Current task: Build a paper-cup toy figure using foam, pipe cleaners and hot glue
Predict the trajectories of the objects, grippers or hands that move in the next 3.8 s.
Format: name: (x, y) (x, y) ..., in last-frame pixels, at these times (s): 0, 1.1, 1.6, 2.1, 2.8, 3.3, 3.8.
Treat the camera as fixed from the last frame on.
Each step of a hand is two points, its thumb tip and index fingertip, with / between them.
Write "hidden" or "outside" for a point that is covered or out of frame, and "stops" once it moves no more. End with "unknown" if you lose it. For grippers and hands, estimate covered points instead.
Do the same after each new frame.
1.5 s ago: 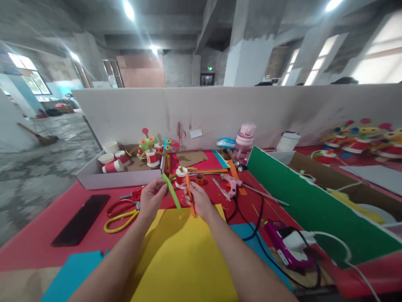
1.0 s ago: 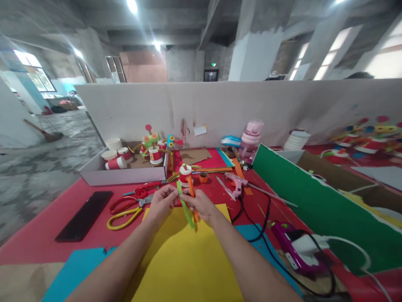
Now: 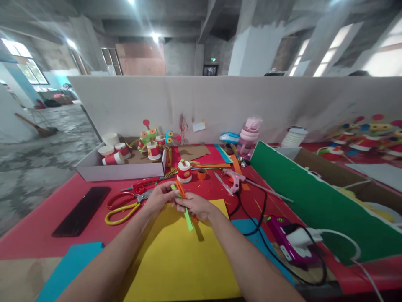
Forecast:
orange foam strip: (186, 201) (194, 184) (194, 194) stops
lime green foam strip: (184, 209) (196, 191) stops
left hand: (180, 192)/(178, 191) (187, 200)/(185, 206) (159, 170)/(161, 172) unknown
right hand: (173, 198)/(174, 206) (192, 174)/(185, 175) (193, 173)/(191, 182) (192, 174)/(189, 183) (193, 173)/(190, 181) (190, 175)/(188, 183) (187, 178)/(186, 185)

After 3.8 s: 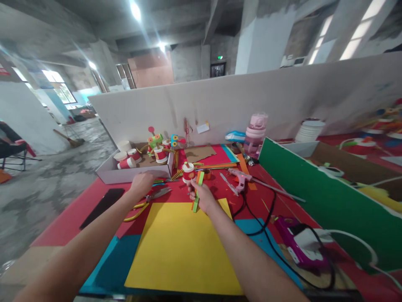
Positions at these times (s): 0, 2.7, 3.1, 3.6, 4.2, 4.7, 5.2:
orange foam strip: (197, 191) (194, 192) (194, 189) (184, 181) hidden hidden hidden
lime green foam strip: (199, 192) (191, 197) (190, 198) (180, 190) (157, 184) (141, 179) (141, 179)
blue foam strip: (158, 184) (153, 178) (150, 176) (142, 179) (142, 179) hidden hidden
left hand: (155, 180)/(158, 181) (154, 179)/(154, 180) (150, 175)/(151, 174) (181, 199)/(186, 192) (152, 175)/(150, 178) (183, 175)/(183, 169) (187, 171)/(186, 154)
right hand: (190, 179)/(189, 185) (187, 182)/(184, 187) (185, 185)/(187, 188) (180, 186)/(181, 189) (182, 185)/(180, 189) (211, 172)/(209, 175) (213, 173)/(211, 175)

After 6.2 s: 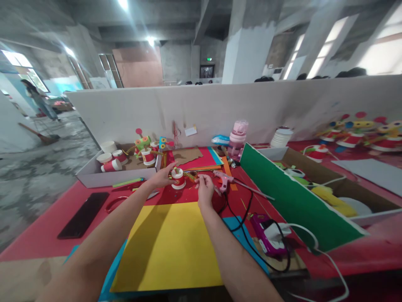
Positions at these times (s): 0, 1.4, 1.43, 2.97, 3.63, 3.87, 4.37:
red and white paper cup figure: (178, 178) (177, 178) (177, 177) (166, 170) (166, 169) (165, 175) (164, 176)
orange foam ring: (195, 180) hidden hidden hidden (185, 187) stops
left hand: (177, 182)/(178, 162) (177, 182)/(177, 168) (178, 182)/(178, 169) (164, 169)/(162, 168) (160, 165)/(164, 164) (160, 172)/(162, 168) (158, 174)/(161, 170)
right hand: (201, 176)/(199, 177) (172, 191)/(172, 198) (172, 191)/(172, 198) unknown

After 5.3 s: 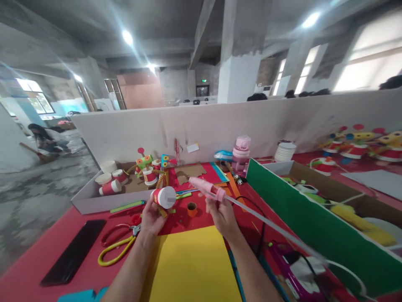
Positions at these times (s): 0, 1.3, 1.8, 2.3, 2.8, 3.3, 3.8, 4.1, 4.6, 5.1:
pink hot glue gun: (208, 190) (190, 201) (189, 201) (190, 201) (191, 201) (191, 201) (193, 199) stops
right hand: (207, 197)/(200, 196) (191, 207)/(189, 206) (190, 206)/(187, 204) (192, 206)/(190, 205) (192, 206)/(192, 208) (192, 206)/(192, 207) (194, 204)/(193, 203) stops

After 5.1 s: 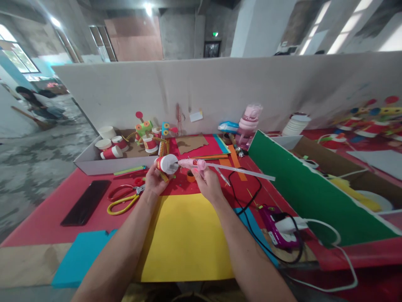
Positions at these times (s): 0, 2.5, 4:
pink hot glue gun: (193, 164) (191, 167) (209, 168)
right hand: (194, 169)/(193, 169) (192, 172)/(191, 169) (210, 166)/(212, 177)

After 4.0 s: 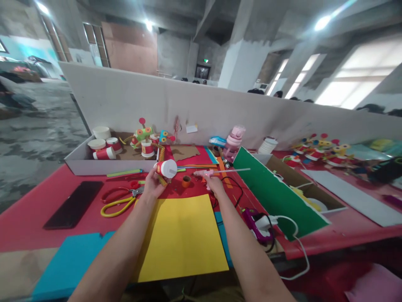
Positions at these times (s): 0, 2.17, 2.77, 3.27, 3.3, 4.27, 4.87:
pink hot glue gun: (205, 174) (209, 183) (213, 180) stops
orange foam ring: (186, 181) (186, 181) (186, 179) (185, 170) stops
left hand: (157, 166)/(163, 163) (160, 167)/(165, 164) (159, 167)/(163, 163) (162, 166)/(168, 164) (162, 166)/(168, 163) (167, 166)/(170, 163) (168, 165)/(168, 162)
right hand: (204, 173)/(205, 184) (212, 194)/(205, 177) (183, 184)/(182, 175) (184, 174)/(185, 165) (184, 174)/(185, 166) stops

